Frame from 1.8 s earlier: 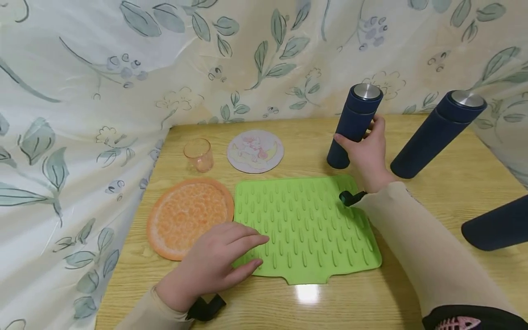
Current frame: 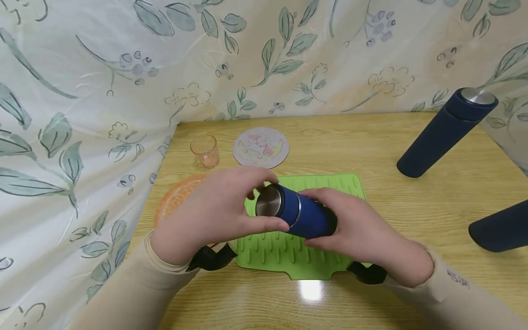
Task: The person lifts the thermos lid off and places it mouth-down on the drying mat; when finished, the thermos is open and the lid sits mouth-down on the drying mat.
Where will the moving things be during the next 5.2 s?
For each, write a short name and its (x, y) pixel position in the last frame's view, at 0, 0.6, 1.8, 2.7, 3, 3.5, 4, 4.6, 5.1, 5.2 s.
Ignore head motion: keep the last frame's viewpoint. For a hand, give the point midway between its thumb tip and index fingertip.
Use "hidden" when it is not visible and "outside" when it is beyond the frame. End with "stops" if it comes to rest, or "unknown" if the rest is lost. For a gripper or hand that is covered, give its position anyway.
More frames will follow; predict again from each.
navy thermos body: (312, 217) (312, 217) (316, 216) (314, 210) (319, 199) (344, 163) (343, 146) (347, 137) stops
navy thermos lid with silver top: (276, 204) (278, 208) (290, 205) (278, 191) (270, 194) (254, 193) (251, 197) (261, 187) stops
left hand: (283, 209) (278, 215) (285, 218) (276, 191) (269, 190) (261, 194) (262, 198) (267, 188) stops
right hand: (304, 220) (303, 220) (306, 220) (309, 215) (319, 204) (345, 159) (350, 139) (351, 131) stops

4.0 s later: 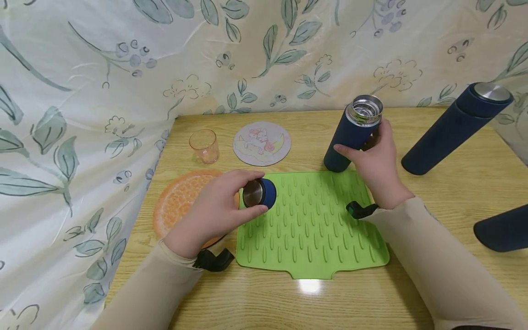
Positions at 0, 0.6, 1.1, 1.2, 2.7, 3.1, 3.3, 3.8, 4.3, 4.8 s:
navy thermos body: (351, 136) (356, 125) stops
navy thermos lid with silver top: (259, 194) (269, 182) stops
navy thermos body: (444, 138) (444, 138) (444, 138) (444, 138) (444, 138) (451, 129) (446, 135) (436, 151) (362, 194) (340, 219)
navy thermos lid with silver top: (485, 99) (485, 99) (485, 99) (485, 99) (485, 99) (490, 91) (486, 97) (478, 114) (362, 164) (307, 207)
left hand: (267, 192) (271, 182) (269, 183) (267, 184) (260, 197) (259, 208) (262, 211) (271, 211) (289, 197) (302, 214)
right hand: (355, 128) (356, 119) (353, 119) (353, 119) (465, 125) (445, 124) (441, 128) (418, 150) (353, 193) (327, 219)

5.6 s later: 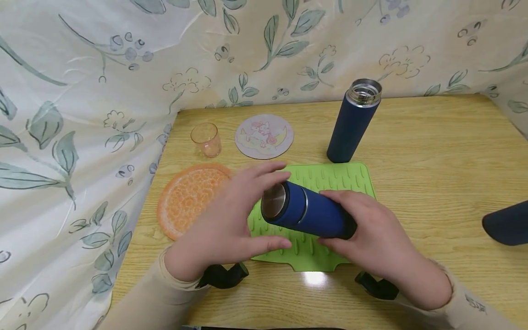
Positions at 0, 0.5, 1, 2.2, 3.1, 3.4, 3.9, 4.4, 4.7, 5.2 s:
navy thermos body: (328, 216) (325, 218) (323, 220) (323, 222) (325, 218) (368, 192) (448, 169) (465, 156) (462, 145) (462, 143)
navy thermos lid with silver top: (284, 204) (282, 205) (278, 207) (280, 212) (259, 209) (262, 212) (275, 224) (282, 226) (288, 226) (291, 216)
left hand: (291, 209) (285, 211) (287, 206) (281, 223) (263, 211) (266, 215) (280, 229) (289, 232) (296, 231) (300, 217)
right hand: (322, 219) (323, 219) (321, 222) (323, 227) (335, 224) (374, 200) (442, 170) (466, 154) (459, 144) (459, 147)

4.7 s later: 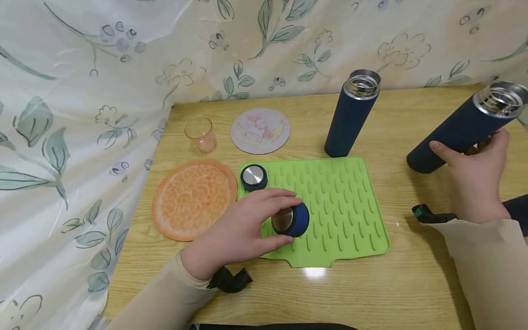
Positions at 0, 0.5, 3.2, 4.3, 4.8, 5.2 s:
navy thermos body: (517, 211) (517, 211) (479, 200) (341, 245) (338, 243) (330, 246)
navy thermos lid with black top: hidden hidden (521, 168) (299, 233) (294, 237) (286, 241)
left hand: (298, 223) (301, 209) (276, 222) (297, 248) (294, 249) (294, 243)
right hand: (459, 130) (458, 134) (466, 196) (334, 232) (325, 237) (325, 241)

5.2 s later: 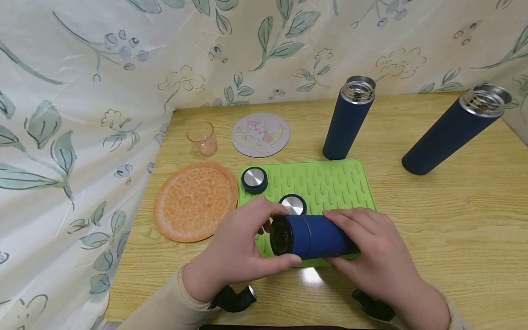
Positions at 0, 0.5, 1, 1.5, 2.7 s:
navy thermos lid with black top: (290, 237) (297, 227) (287, 235) (295, 227) hidden

